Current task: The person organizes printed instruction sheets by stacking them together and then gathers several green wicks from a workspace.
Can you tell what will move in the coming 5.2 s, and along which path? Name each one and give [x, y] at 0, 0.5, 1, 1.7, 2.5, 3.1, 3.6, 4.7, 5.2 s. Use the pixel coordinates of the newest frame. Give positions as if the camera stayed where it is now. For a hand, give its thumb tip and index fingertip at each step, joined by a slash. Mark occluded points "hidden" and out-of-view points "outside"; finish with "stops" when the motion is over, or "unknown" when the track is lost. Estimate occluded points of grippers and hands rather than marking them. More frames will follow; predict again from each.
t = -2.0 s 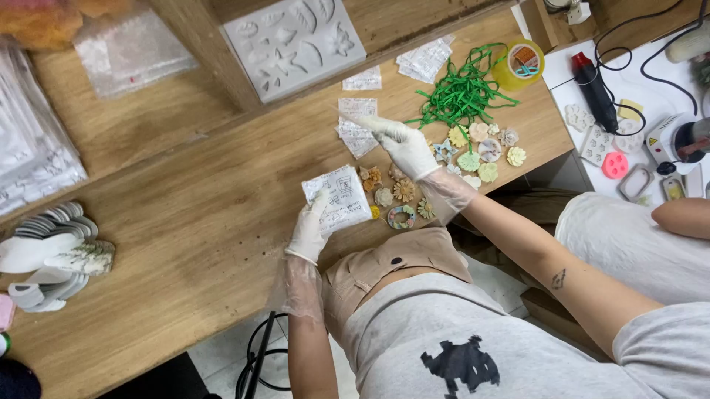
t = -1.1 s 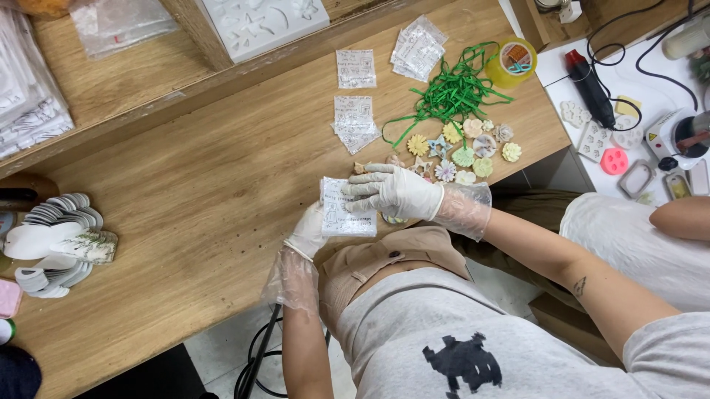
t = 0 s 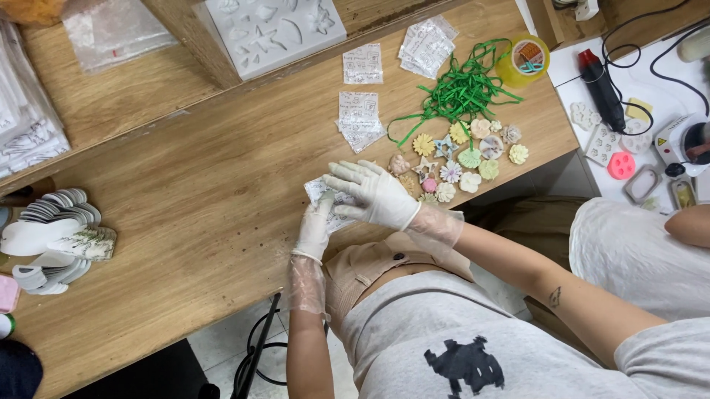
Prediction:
stack of printed instruction sheets: [331, 203] [329, 206] [320, 208] [337, 199] [352, 200] [356, 191] [357, 196] [358, 203] [348, 206]
printed instruction sheet: [358, 110] [358, 110] [366, 114] [335, 193] hidden hidden hidden hidden hidden
left hand: [328, 193]/[338, 186] [315, 197]/[324, 196] [303, 204]/[314, 201] [325, 192]/[335, 183] [343, 186]/[360, 179] [344, 187]/[351, 184] [349, 194]/[354, 189] [351, 202]/[339, 179] [336, 203]/[343, 194]
right hand: [337, 213]/[326, 177] [338, 181]/[331, 165] [360, 134]/[355, 112] [359, 202]/[337, 203] [378, 207]/[358, 212] [366, 179]/[368, 173] [364, 182]/[358, 176] [360, 186]/[354, 185] [350, 188]/[346, 186]

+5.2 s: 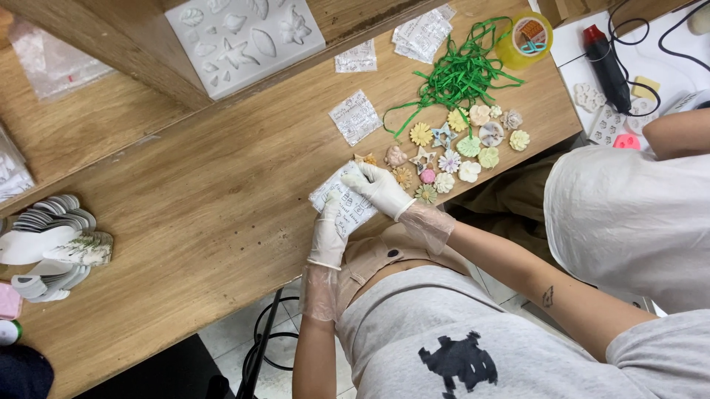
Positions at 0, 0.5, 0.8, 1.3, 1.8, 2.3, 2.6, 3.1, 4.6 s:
stack of printed instruction sheets: [345, 198] [344, 198] [347, 199] [353, 198] [349, 197] [331, 207] [323, 200] [339, 176] [352, 173]
printed instruction sheet: [355, 117] [355, 117] [355, 117] [355, 117] [355, 117] [360, 121] [360, 126] [340, 177] hidden
left hand: [333, 196]/[340, 186] [339, 194]/[346, 183] [344, 193]/[349, 186] [344, 198]/[349, 190] [341, 200]/[343, 193] [321, 207]/[324, 201] [314, 202]/[317, 193] [334, 173]/[338, 162] [342, 170]/[349, 163]
right hand: [346, 180]/[342, 177] [348, 180]/[343, 180] [348, 183]/[343, 182] [358, 178]/[353, 178] [353, 170]/[350, 168] [358, 124]/[378, 96] [365, 113]/[378, 113] [345, 163]/[366, 163] [365, 148]/[362, 149]

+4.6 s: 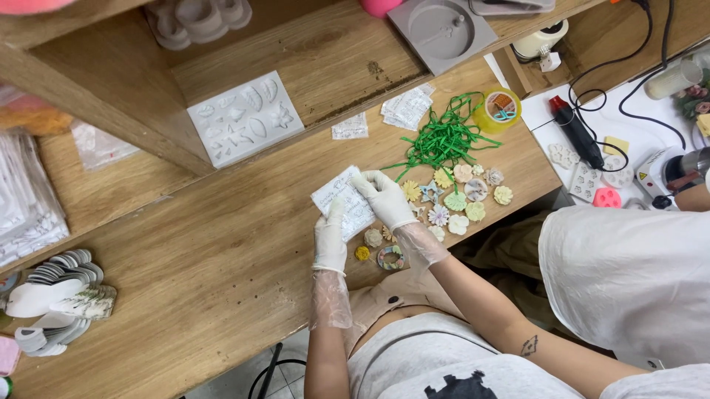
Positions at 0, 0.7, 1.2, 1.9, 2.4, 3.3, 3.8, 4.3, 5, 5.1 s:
stack of printed instruction sheets: [346, 204] [316, 221] [319, 224] [316, 234] [352, 210] [392, 201] [392, 191] [391, 192] [374, 242] [367, 243]
printed instruction sheet: [351, 126] [366, 144] [356, 153] [349, 150] [356, 198] [392, 192] hidden hidden hidden hidden
left hand: [337, 201]/[343, 196] [304, 220]/[308, 215] [308, 221]/[313, 218] [305, 233]/[311, 229] [341, 209]/[345, 206] [360, 174]/[395, 176] [383, 188]/[387, 185] [381, 193]/[387, 192] [366, 240]/[366, 236] [361, 241]/[360, 237]
right hand: [356, 180]/[355, 182] [360, 142]/[365, 134] [362, 163]/[361, 148] [353, 143]/[353, 140] [357, 203]/[353, 188] [390, 203]/[389, 173] [392, 187]/[399, 178] [398, 171]/[400, 132] [397, 102]/[399, 98] [404, 93]/[407, 86]

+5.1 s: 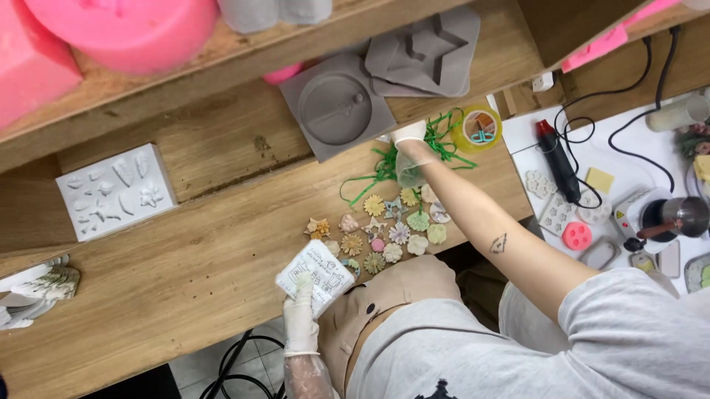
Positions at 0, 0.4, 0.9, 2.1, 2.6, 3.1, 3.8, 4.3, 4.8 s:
stack of printed instruction sheets: [315, 278] [318, 262] [302, 243] [286, 239] [303, 245] [316, 250] [288, 220] [292, 224] [271, 250]
printed instruction sheet: hidden hidden [342, 196] [287, 237] hidden hidden hidden hidden hidden
printed instruction sheet: hidden hidden hidden hidden hidden hidden [338, 182] [274, 256] [272, 247]
left hand: [306, 278]/[310, 269] [308, 263]/[312, 254] [290, 246]/[296, 237] [282, 237]/[291, 223] [290, 249]/[298, 237] [304, 254]/[305, 244] [277, 229]/[284, 218] [283, 236]/[288, 219] [237, 260]/[264, 221]
right hand: [385, 116]/[390, 107] [385, 121]/[387, 108] [350, 174]/[351, 183] [277, 231]/[286, 206] [393, 101]/[397, 96] [386, 71]/[389, 65] [338, 182]/[335, 178] [264, 256]/[273, 225] [256, 258]/[260, 227]

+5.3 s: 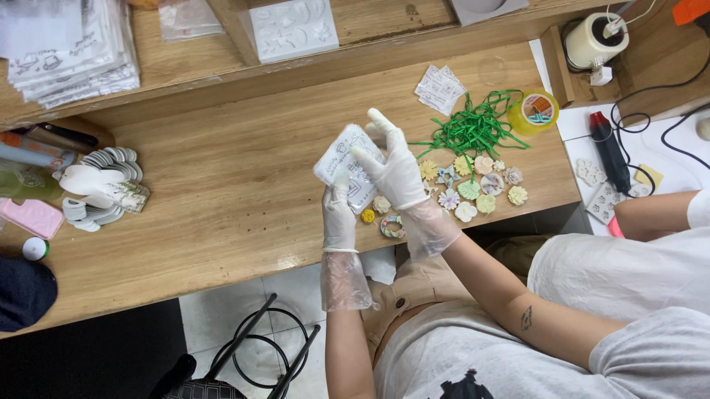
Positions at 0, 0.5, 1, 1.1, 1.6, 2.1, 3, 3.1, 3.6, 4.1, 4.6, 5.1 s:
stack of printed instruction sheets: [351, 167] [358, 175] [349, 203] [350, 205] [350, 205] [361, 172] [335, 193] [328, 197] [324, 197] [317, 204] [328, 198] [336, 183]
small bunch of printed instruction sheets: [439, 89] [439, 89] [420, 91] [417, 94] [420, 93] [398, 146] [346, 184] [339, 187] [330, 191] [335, 183] [337, 152] [338, 179]
left hand: [339, 174]/[343, 162] [350, 179]/[353, 173] [343, 204]/[344, 200] [344, 207]/[343, 203] [344, 207]/[344, 203] [354, 175]/[360, 174] [324, 199]/[336, 190] [313, 200]/[332, 187] [319, 199]/[328, 190] [306, 209]/[316, 196] [316, 201]/[323, 191] [309, 192]/[332, 172]
right hand: [351, 155]/[376, 110] [367, 155]/[370, 135] [428, 72]/[422, 63] [417, 79]/[410, 72] [415, 74]/[413, 74] [397, 137]/[389, 127] [330, 200]/[337, 185] [323, 203]/[331, 186] [323, 203]/[324, 153] [357, 155]/[346, 158] [359, 157]/[359, 146] [346, 209]/[331, 188]

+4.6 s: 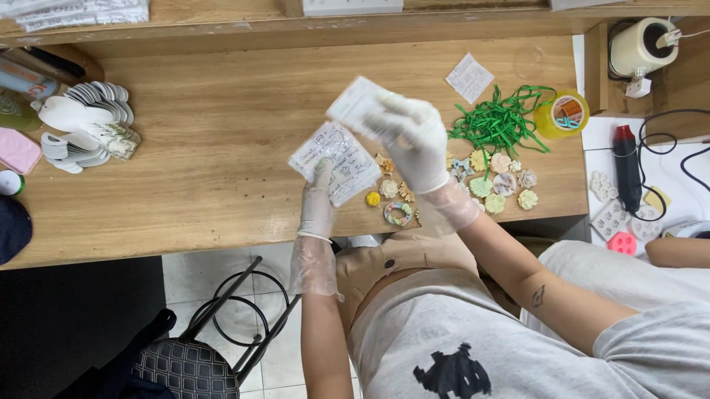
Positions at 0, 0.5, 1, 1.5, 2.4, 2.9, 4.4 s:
stack of printed instruction sheets: [334, 163] [349, 145] [343, 183] [320, 206] [307, 186] [336, 205] [339, 233]
small bunch of printed instruction sheets: [362, 107] [352, 142] hidden hidden hidden hidden hidden
printed instruction sheet: [469, 78] [469, 78] [469, 78] [450, 85] [304, 184] hidden hidden
left hand: [322, 163]/[330, 155] [318, 150]/[344, 135] [332, 180]/[344, 176] [308, 207]/[312, 203] [292, 197]/[305, 184] [327, 209]/[336, 200] [348, 242]/[327, 220]
right hand: [382, 119]/[385, 106] [355, 174]/[345, 148] [442, 96]/[442, 88] [442, 93]/[440, 90] [317, 165]/[317, 145] [340, 169]/[345, 138] [344, 223]/[339, 208]

